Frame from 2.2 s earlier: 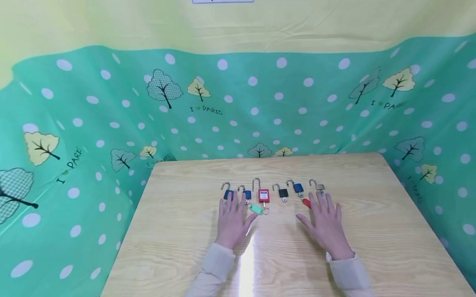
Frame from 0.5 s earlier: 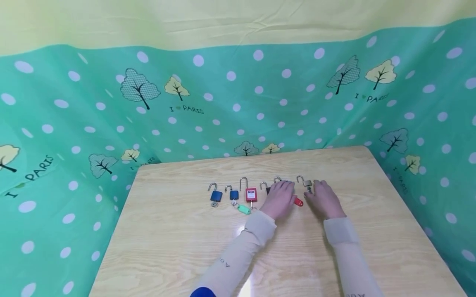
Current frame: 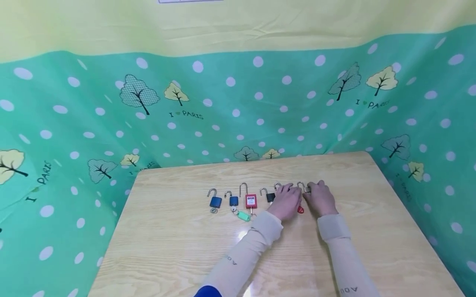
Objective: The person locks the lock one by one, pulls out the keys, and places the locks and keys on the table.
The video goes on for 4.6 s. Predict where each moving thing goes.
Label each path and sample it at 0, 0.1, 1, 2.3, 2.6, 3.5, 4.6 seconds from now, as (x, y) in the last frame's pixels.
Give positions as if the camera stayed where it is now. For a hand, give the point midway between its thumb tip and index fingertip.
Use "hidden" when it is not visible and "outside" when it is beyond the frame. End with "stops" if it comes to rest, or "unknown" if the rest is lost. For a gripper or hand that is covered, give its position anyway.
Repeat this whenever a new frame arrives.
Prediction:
small silver padlock: (306, 188) (306, 188) (309, 190) (286, 198) (285, 200) (280, 203) (279, 209)
left hand: (300, 195) (300, 196) (298, 196) (286, 192) (283, 191) (282, 200) (280, 206)
right hand: (305, 190) (305, 191) (306, 193) (284, 204) (283, 206) (282, 210) (282, 213)

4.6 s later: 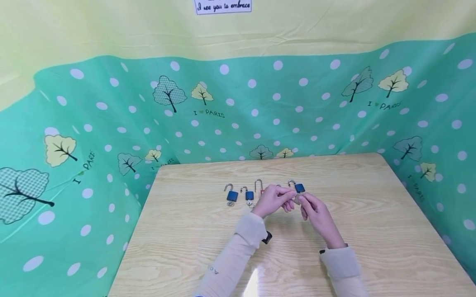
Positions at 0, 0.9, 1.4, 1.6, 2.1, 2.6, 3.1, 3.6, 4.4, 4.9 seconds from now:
small silver padlock: (296, 199) (295, 197) (295, 196) (293, 197) (291, 193) (296, 189) (300, 182) (310, 180) (315, 182) (319, 184)
small key with ring: hidden hidden hidden hidden (296, 197) (301, 196) (310, 199) (320, 201) (323, 198) (325, 201)
left hand: (296, 197) (289, 197) (290, 197) (289, 198) (287, 193) (297, 193) (300, 182) (311, 181) (315, 185) (315, 183)
right hand: (298, 204) (298, 201) (295, 200) (293, 200) (294, 198) (301, 195) (311, 202) (321, 202) (323, 201) (325, 200)

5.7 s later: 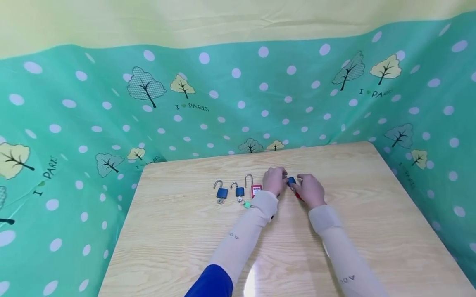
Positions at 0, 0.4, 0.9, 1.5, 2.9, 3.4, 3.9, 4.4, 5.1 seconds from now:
blue padlock: (291, 181) (291, 182) (290, 183) (287, 181) (283, 185) (283, 186) (282, 185) stops
key with red tag: (297, 195) (295, 195) (292, 196) (288, 197) (293, 200) (294, 200) (289, 199) (287, 202) (287, 203)
left hand: (286, 177) (287, 178) (286, 174) (282, 174) (278, 179) (278, 182) (278, 176) (273, 181) (275, 182)
right hand: (294, 182) (292, 187) (288, 188) (287, 186) (285, 185) (285, 186) (282, 189) (280, 188) (279, 191)

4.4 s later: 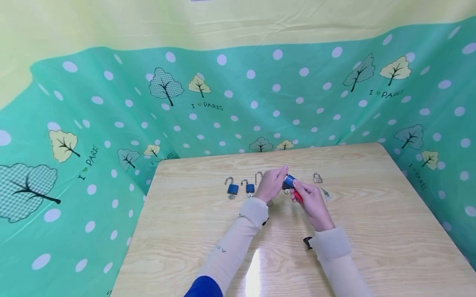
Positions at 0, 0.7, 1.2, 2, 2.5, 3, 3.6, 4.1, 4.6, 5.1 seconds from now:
blue padlock: (289, 181) (289, 181) (295, 177) (293, 176) (301, 183) stops
key with red tag: (297, 196) (297, 197) (306, 195) (309, 198) (312, 200) (313, 208) stops
left hand: (284, 177) (285, 177) (294, 176) (292, 171) (300, 179) (301, 178) (300, 175) (287, 175) (282, 182) (282, 185)
right hand: (290, 184) (290, 187) (299, 187) (305, 194) (313, 204) (310, 204) (312, 197) (298, 186) (285, 188) (286, 188)

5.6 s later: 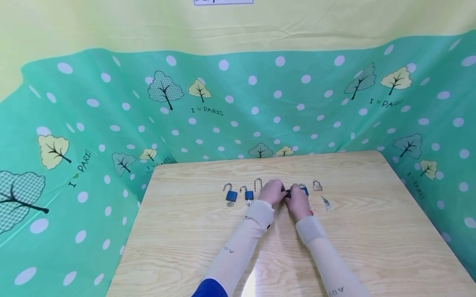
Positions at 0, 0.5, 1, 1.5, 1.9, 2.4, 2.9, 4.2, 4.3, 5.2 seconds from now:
left hand: (284, 194) (281, 183) (286, 178) (291, 180) (285, 183) (283, 186) (280, 189) (282, 184) (283, 185) (286, 189)

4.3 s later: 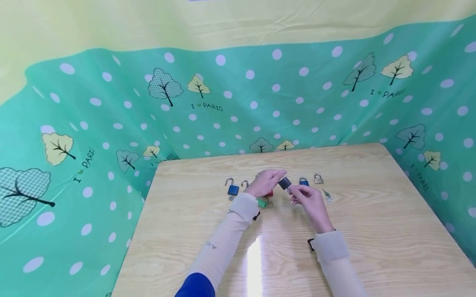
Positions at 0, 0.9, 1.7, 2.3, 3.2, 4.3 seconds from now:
small silver key: (290, 191) (293, 192) (295, 201) (293, 201) hidden hidden
left hand: (282, 178) (286, 183) (288, 188) (289, 188) (265, 176) (267, 184)
right hand: (288, 189) (293, 193) (295, 202) (292, 204) (280, 192) (266, 195)

